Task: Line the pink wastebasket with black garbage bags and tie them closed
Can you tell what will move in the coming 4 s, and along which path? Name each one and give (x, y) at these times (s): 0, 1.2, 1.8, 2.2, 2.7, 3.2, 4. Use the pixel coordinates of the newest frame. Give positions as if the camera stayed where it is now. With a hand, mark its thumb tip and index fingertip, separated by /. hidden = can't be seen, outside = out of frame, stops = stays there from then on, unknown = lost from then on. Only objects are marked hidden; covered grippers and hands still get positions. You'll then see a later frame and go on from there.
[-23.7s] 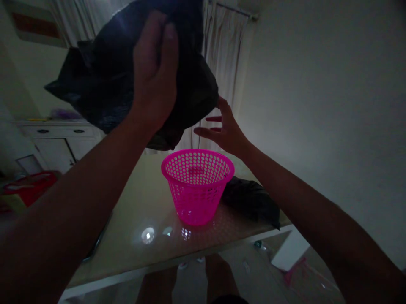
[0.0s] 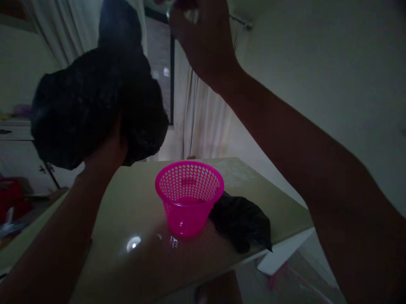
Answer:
knotted black garbage bag: (242, 221) (269, 150) (189, 178) (182, 183) (185, 189) (184, 186) (183, 183)
loose black garbage bag: (98, 101) (102, 194) stops
left hand: (129, 133)/(120, 108) (167, 192)/(173, 195) (178, 165)/(172, 170) (159, 171)/(160, 173) (175, 184)/(174, 180) (163, 174)/(166, 173) (161, 168)/(162, 166)

